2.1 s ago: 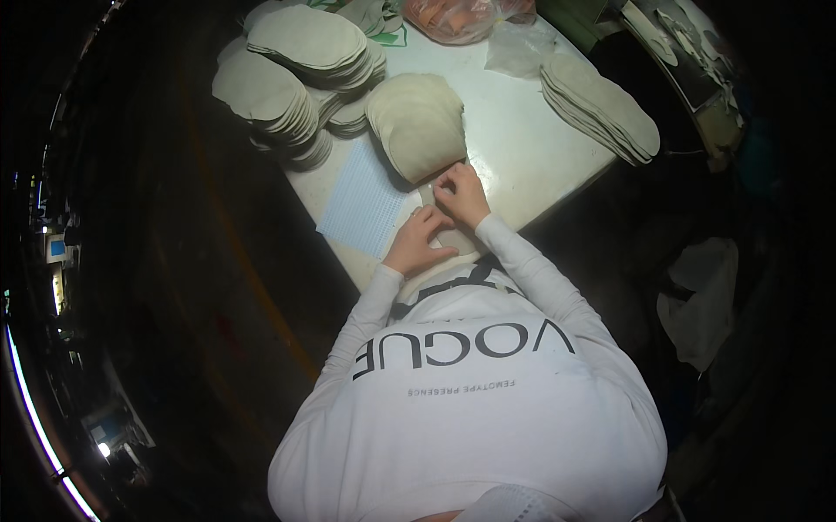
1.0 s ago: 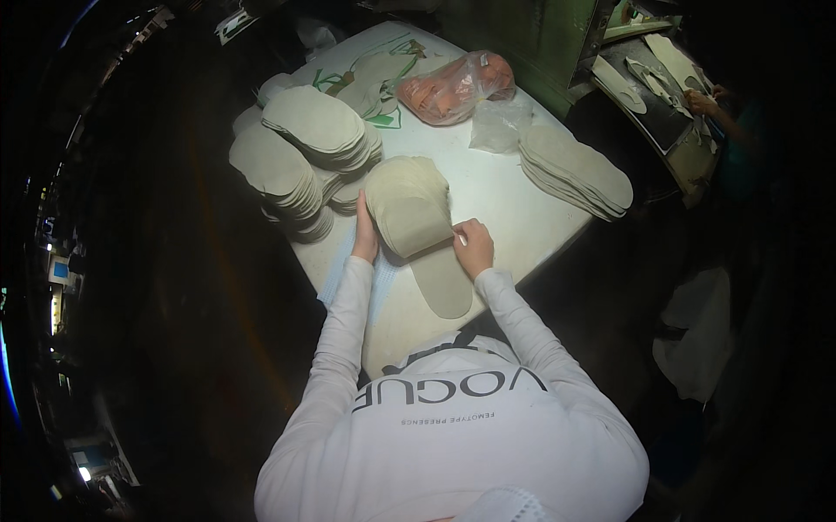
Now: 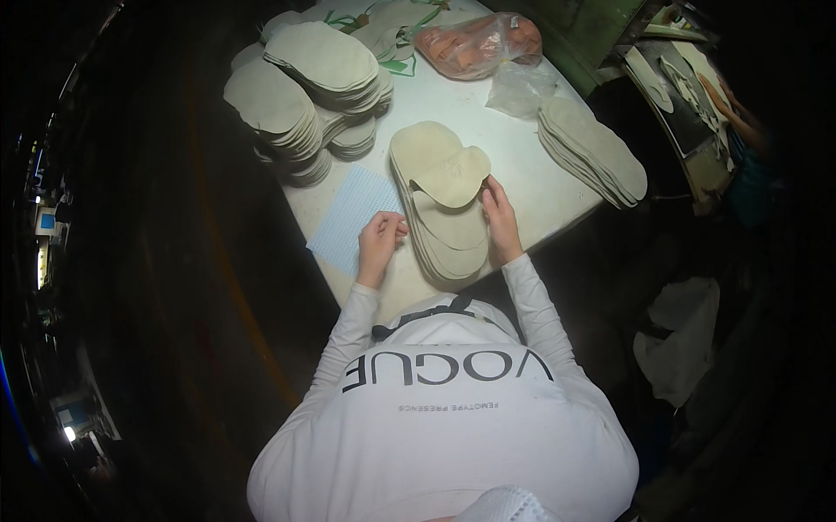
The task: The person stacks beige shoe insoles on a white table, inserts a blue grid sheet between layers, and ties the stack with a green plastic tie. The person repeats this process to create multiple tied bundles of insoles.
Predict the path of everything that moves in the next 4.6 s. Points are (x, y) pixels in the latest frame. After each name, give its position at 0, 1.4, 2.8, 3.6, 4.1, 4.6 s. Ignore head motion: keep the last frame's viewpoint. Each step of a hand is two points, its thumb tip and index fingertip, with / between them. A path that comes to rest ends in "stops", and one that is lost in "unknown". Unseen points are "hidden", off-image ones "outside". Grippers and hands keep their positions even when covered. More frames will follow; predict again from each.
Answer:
stack of beige insoles: (440, 202) (442, 198) (439, 202) (441, 198) (439, 202) (466, 207)
left hand: (394, 215)/(404, 221) (431, 134)/(430, 127) (441, 222)/(455, 199) (431, 133)/(425, 121) (405, 161)/(377, 160) (474, 241)/(448, 206)
right hand: (486, 190)/(482, 177) (467, 215)/(478, 206) (456, 272)/(452, 256) (474, 259)/(489, 228) (496, 218)/(511, 199) (483, 226)/(496, 182)

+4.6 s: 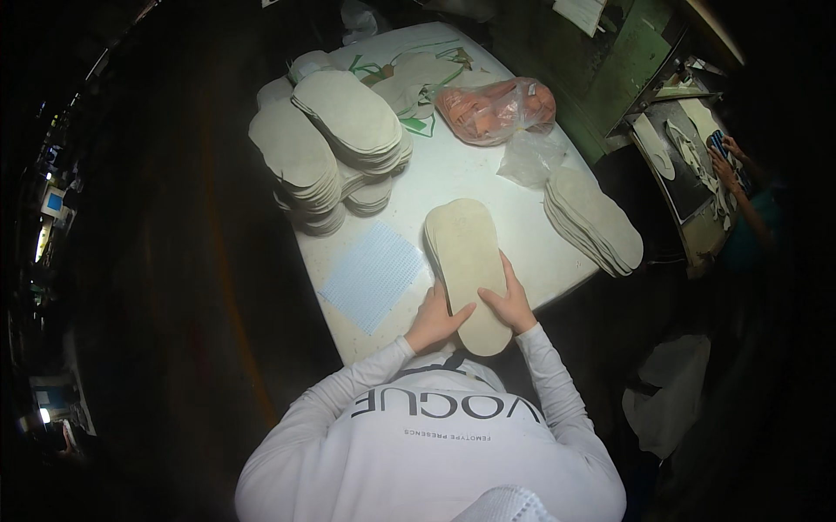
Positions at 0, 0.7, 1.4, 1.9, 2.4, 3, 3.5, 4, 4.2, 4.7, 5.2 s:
stack of beige insoles: (468, 271) (476, 281) (476, 281) (476, 281) (476, 281) (476, 281) (476, 281) (476, 281) (476, 281) (540, 324) (544, 299)
green plastic tie: hidden (430, 126) (482, 133) (490, 155) (474, 150) (659, 223) (704, 295) (652, 344) (634, 295) (589, 230) (577, 216)
green plastic strip: hidden hidden hidden hidden hidden (317, 313) (526, 130) (498, 161) stops
left hand: (472, 305)/(451, 269) (402, 287)/(407, 281) (483, 159)/(488, 149) (490, 158)/(487, 160) (255, 205)/(254, 218) (331, 416)/(326, 418) (555, 128)/(538, 108) (633, 338)/(620, 337) (566, 289)/(554, 292) (515, 223)/(507, 225) (497, 246)/(493, 245)
right hand: (482, 290)/(498, 249) (422, 150)/(426, 140) (487, 116)/(482, 117) (494, 164)/(499, 158) (652, 156)/(650, 157) (719, 223)/(713, 204) (714, 353)/(713, 338) (680, 353)/(676, 345) (694, 299)/(696, 298) (532, 259)/(542, 253) (561, 257)/(535, 230)

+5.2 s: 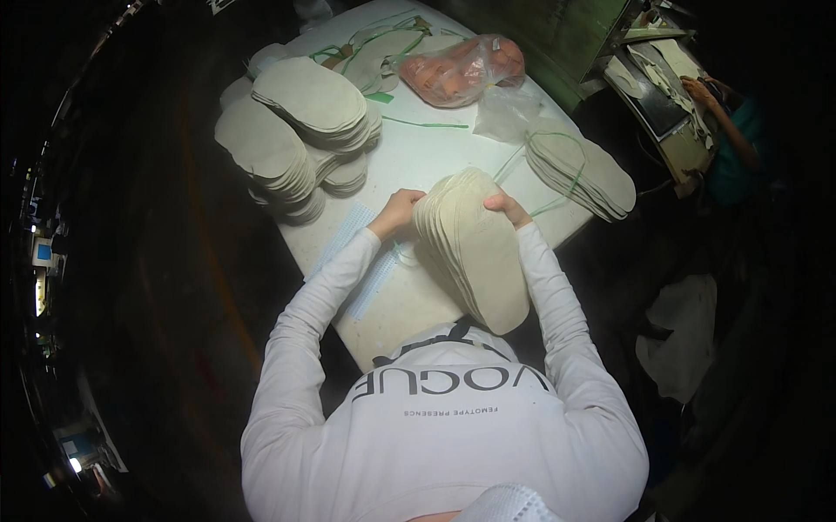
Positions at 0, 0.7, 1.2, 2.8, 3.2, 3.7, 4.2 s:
stack of beige insoles: (475, 248) (427, 246) stops
green plastic tie: (512, 162) (431, 272) (459, 216) (424, 252) (397, 250) (413, 250) (412, 254)
left hand: (430, 206)/(429, 205) (406, 306)/(403, 309) (466, 251)/(461, 239) (417, 256)/(421, 269) (390, 254)/(392, 265) (402, 252)/(403, 271) (412, 262)/(413, 258)
right hand: (485, 201)/(458, 180) (510, 225)/(523, 228) (368, 290)/(389, 281) (428, 255)/(424, 251) (402, 226)/(404, 243) (423, 217)/(424, 238) (413, 243)/(425, 245)

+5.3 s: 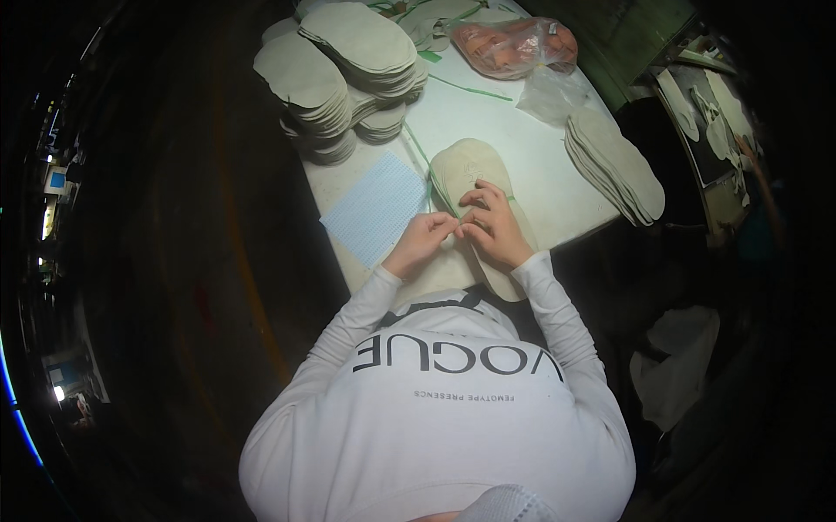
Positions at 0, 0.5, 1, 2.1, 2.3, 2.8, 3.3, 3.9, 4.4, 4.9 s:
green plastic tie: (462, 219) (471, 214) (575, 186) (575, 186) (575, 186) (575, 186) (575, 186) (550, 197) (545, 195) (554, 171)
stack of beige insoles: (359, 40) (359, 40) (359, 40) (359, 40) (357, 41) (352, 34) (453, 135) (449, 194) (449, 194) (456, 190)
blue grid sheet: (375, 211) (375, 211) (375, 211) (375, 211) (375, 211) (375, 211) (375, 211) (365, 209) (328, 160) (350, 155)
left hand: (454, 221)/(456, 236) (456, 226)/(451, 235) (431, 229)/(432, 222) (389, 155)/(394, 148) (377, 123)/(381, 118) (352, 80)/(384, 88) (368, 60)/(399, 53) (337, 196)/(327, 187) (275, 162)/(279, 153) (295, 147)/(300, 145)
right hand: (469, 226)/(465, 220) (499, 177)/(499, 190) (547, 223)/(544, 231) (433, 59)/(428, 70) (412, 27)/(401, 58) (382, 28)/(386, 47) (502, 194)/(493, 170) (510, 224)/(512, 214) (639, 226)/(639, 234) (459, 228)/(462, 190)

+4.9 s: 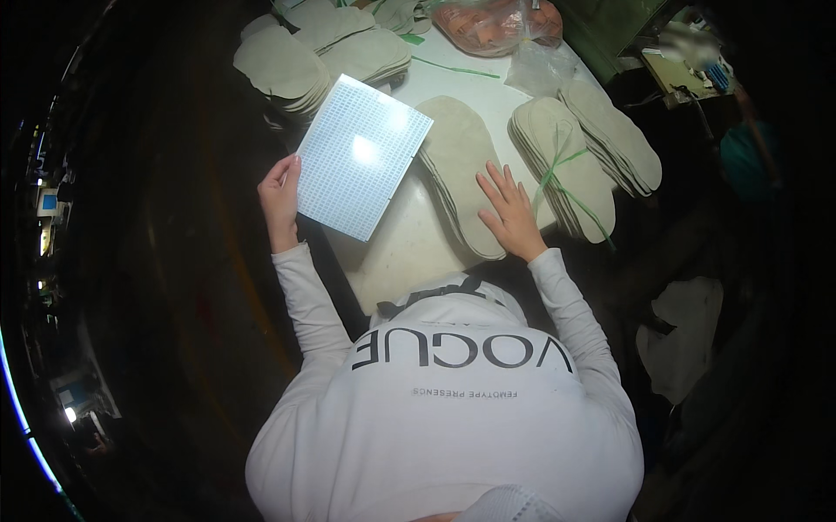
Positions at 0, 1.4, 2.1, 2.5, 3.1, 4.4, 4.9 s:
stack of beige insoles: (465, 175) (471, 140) stops
blue grid sheet: (358, 157) (481, 180) (457, 182) (469, 192) (470, 201) (407, 180) (423, 184)
left hand: (301, 157)/(304, 153) (422, 155)/(429, 155) (449, 142)/(451, 132) (475, 149)/(477, 147) (470, 164)/(469, 165) (366, 155)/(363, 153) (493, 242)/(492, 233)
right hand: (475, 215)/(473, 178) (434, 154)/(433, 146) (493, 159)/(499, 128) (491, 156)/(506, 123) (495, 162)/(487, 127) (489, 170)/(491, 162) (489, 161)/(492, 158)

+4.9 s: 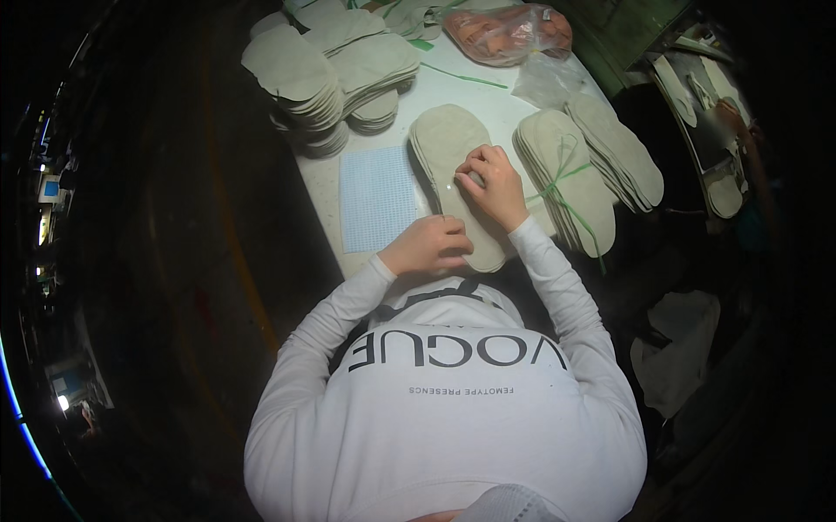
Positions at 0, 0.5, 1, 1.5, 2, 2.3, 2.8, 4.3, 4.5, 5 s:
left hand: (465, 262)/(464, 253) (468, 241)/(472, 230) (472, 256)/(475, 245) (417, 105)/(415, 86) (468, 260)/(470, 248) (472, 235)/(474, 231) (475, 265)/(475, 256) (482, 267)/(480, 259) stops
right hand: (464, 176)/(467, 173) (521, 163)/(524, 158) (519, 171)/(522, 167) (510, 176)/(511, 174) (523, 157)/(517, 147) (535, 160)/(531, 146) (462, 189)/(453, 171) (467, 182)/(452, 159) (482, 166)/(479, 147) (463, 189)/(466, 184)

